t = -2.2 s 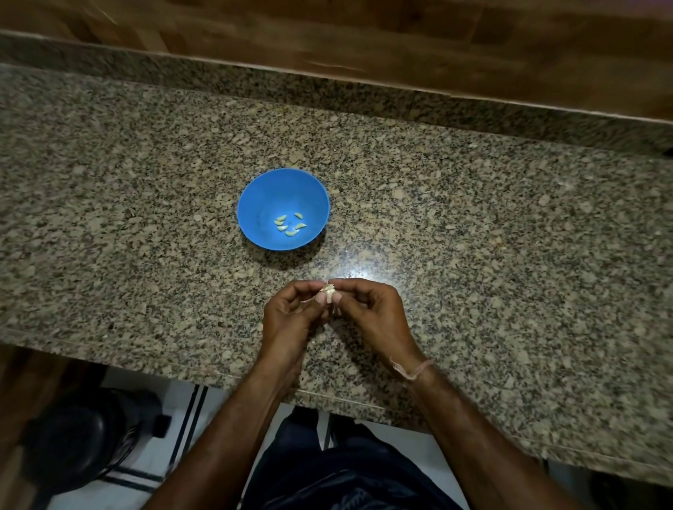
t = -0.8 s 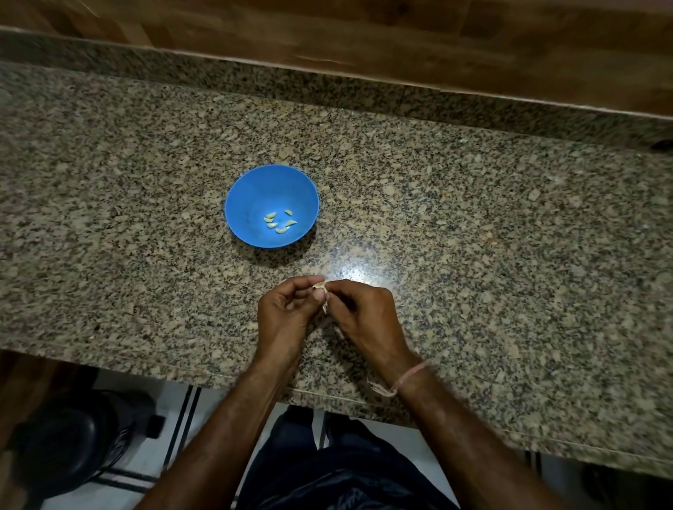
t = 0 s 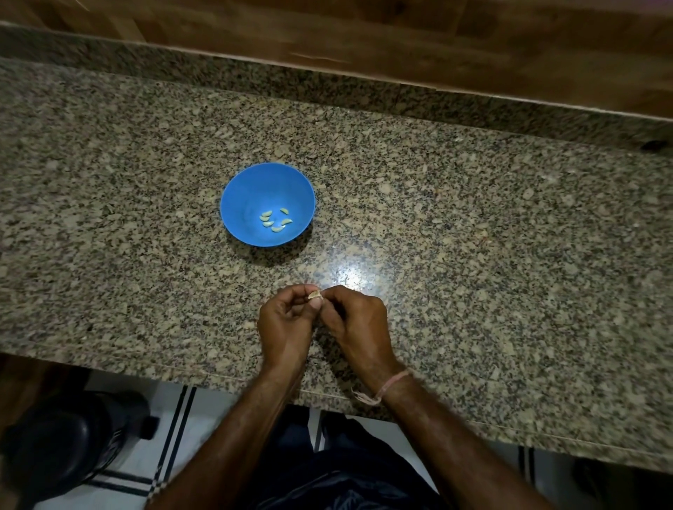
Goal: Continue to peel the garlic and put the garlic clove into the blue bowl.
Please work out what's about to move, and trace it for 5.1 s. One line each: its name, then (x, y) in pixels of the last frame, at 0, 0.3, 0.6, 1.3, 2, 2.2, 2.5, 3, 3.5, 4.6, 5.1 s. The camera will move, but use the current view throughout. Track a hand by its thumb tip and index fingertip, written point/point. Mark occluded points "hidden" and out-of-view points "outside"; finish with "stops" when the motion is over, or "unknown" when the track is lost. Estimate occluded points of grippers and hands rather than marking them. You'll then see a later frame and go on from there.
left hand: (315, 303)/(315, 290) (315, 304)/(313, 291) (314, 300)/(313, 290) (319, 305)/(318, 295) (325, 306)/(324, 294) (324, 307)/(322, 297) (328, 310)/(323, 303) (326, 308)/(325, 303) (327, 309)/(325, 306) (321, 293)/(328, 280) (326, 301)/(333, 288)
right hand: (320, 297)/(319, 300) (318, 297)/(318, 303) (322, 298)/(318, 298) (320, 299)/(323, 303) (326, 304)/(330, 301) (327, 307)/(329, 305) (326, 311)/(326, 310) (323, 310)/(325, 308) (324, 308)/(325, 311) (326, 299)/(332, 291) (327, 303)/(334, 299)

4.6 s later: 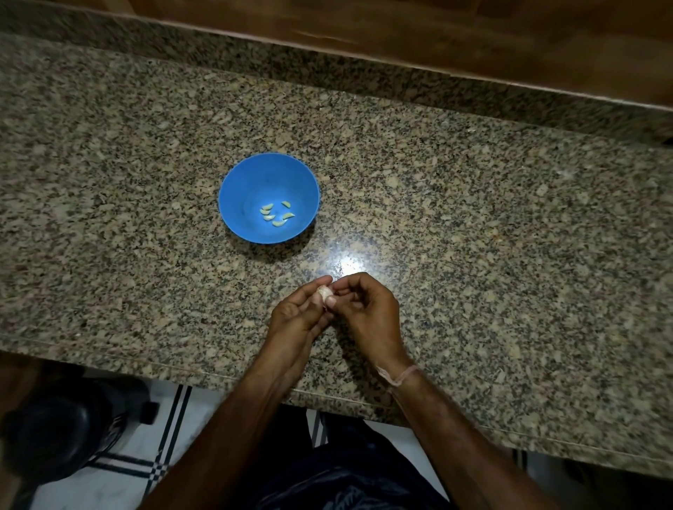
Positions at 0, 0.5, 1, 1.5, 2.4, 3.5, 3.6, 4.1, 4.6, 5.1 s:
garlic bulb piece with dry stem: (325, 293) (328, 298) (329, 302) (328, 308) (312, 305) (309, 305) (308, 305) (308, 309) (309, 309) (311, 303)
left hand: (324, 294)/(331, 280) (329, 302)/(337, 289) (327, 309)/(334, 294) (331, 314)/(334, 301) (315, 308)/(317, 301) (308, 310)/(313, 303) (308, 310)/(313, 303) (307, 314)/(312, 310) (306, 315)/(312, 307) (308, 308)/(314, 299)
right hand: (329, 301)/(336, 292) (331, 305)/(338, 301) (333, 310)/(338, 307) (330, 316)/(336, 312) (310, 309)/(316, 308) (307, 307)/(313, 308) (307, 307)/(313, 308) (307, 315)/(312, 313) (311, 316)/(314, 315) (308, 306)/(315, 309)

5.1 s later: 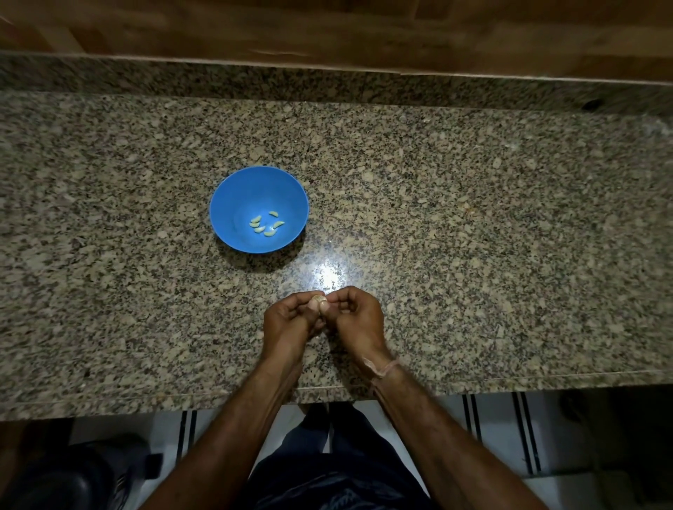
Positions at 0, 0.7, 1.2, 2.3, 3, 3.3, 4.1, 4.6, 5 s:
garlic bulb piece with dry stem: (319, 302) (324, 274) (317, 271) stops
small garlic clove: hidden (361, 316) (357, 320) (365, 314) (370, 314) (372, 318) (359, 309) (339, 302) (336, 304)
left hand: (317, 307)/(321, 297) (328, 281)/(323, 272) (334, 330)/(325, 314) (362, 312)/(369, 325) (363, 311)/(369, 327) (364, 313)/(367, 329) (352, 306)/(354, 327) (331, 294)/(338, 315) (325, 295)/(328, 316)
right hand: (318, 304)/(325, 305) (359, 316)/(363, 318) (358, 317)/(365, 327) (369, 307)/(374, 323) (377, 305)/(388, 324) (375, 307)/(386, 324) (359, 300)/(373, 321) (341, 292)/(344, 313) (337, 297)/(334, 305)

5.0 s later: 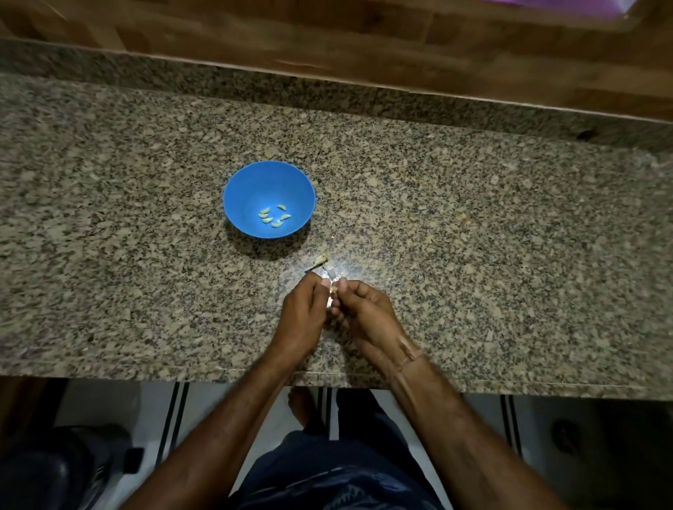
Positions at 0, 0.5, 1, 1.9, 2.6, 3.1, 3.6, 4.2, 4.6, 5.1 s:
small garlic clove: (333, 289) (341, 288) (343, 292) (350, 289) (350, 287) (353, 289) (366, 285) (360, 287) (357, 294) (355, 294)
left hand: (324, 280)/(325, 299) (330, 290)/(335, 290) (338, 290)/(341, 289) (333, 287)/(341, 295) (345, 288)/(350, 289) (348, 295)/(348, 298) (341, 294)/(342, 297) (355, 285)/(357, 289) (348, 289)/(351, 292) (345, 288)/(349, 295)
right hand: (335, 282)/(332, 290) (344, 293)/(345, 287) (350, 290)/(347, 288) (356, 292)/(349, 286) (355, 287)/(351, 285) (358, 286)/(354, 284) (367, 283)/(366, 283) (363, 288)/(362, 284) (359, 298)/(356, 301) (360, 293)/(361, 294)

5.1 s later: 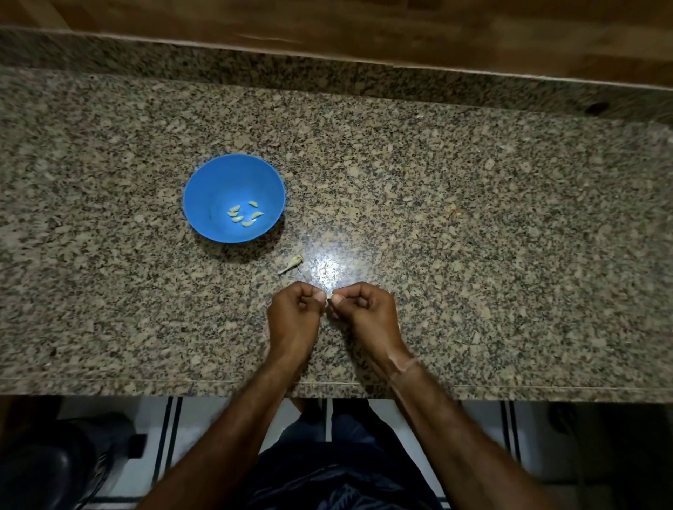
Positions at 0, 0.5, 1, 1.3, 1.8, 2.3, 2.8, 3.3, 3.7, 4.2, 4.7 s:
small garlic clove: (329, 300) (327, 295) (335, 296) (330, 297) (328, 300) (338, 296) (338, 297) (339, 300) (335, 292) (349, 295) (348, 295)
left hand: (318, 293)/(322, 301) (316, 293)/(322, 293) (316, 294)/(320, 300) (322, 292)/(326, 308) (320, 300)/(325, 304) (318, 292)/(325, 292) (334, 292)/(337, 300) (335, 293)/(338, 312) (324, 287)/(324, 299) (317, 288)/(327, 285) (324, 293)/(330, 287)
right hand: (334, 299)/(336, 300) (334, 295)/(334, 295) (336, 289)/(335, 309) (338, 287)/(342, 306) (335, 291)/(338, 301) (344, 293)/(342, 303) (342, 289)/(344, 303) (344, 290)/(343, 299) (335, 298)/(331, 296) (352, 297)/(349, 291) (350, 296)/(350, 295)

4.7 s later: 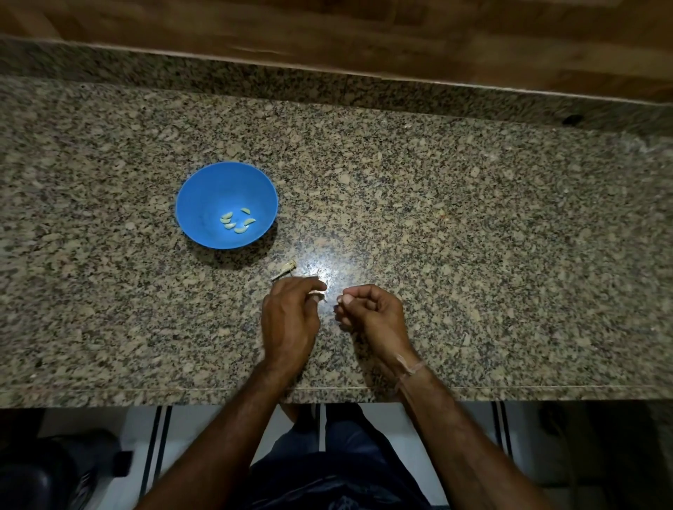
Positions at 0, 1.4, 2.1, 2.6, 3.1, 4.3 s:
thin strip of garlic skin: (318, 293) hidden hidden (301, 321) hidden (272, 344)
papery garlic skin scraps: hidden (322, 290) (322, 290) (296, 290) (316, 290) (296, 321)
left hand: (317, 298)/(323, 291) (312, 329)/(301, 320) (305, 301)/(310, 307) (286, 320)/(293, 324) (291, 312)/(281, 295) (266, 352)/(273, 353)
right hand: (343, 300)/(343, 299) (338, 318)/(330, 300) (333, 298)/(326, 275) (316, 304)/(296, 292) (329, 308)/(315, 292) (298, 333)/(297, 337)

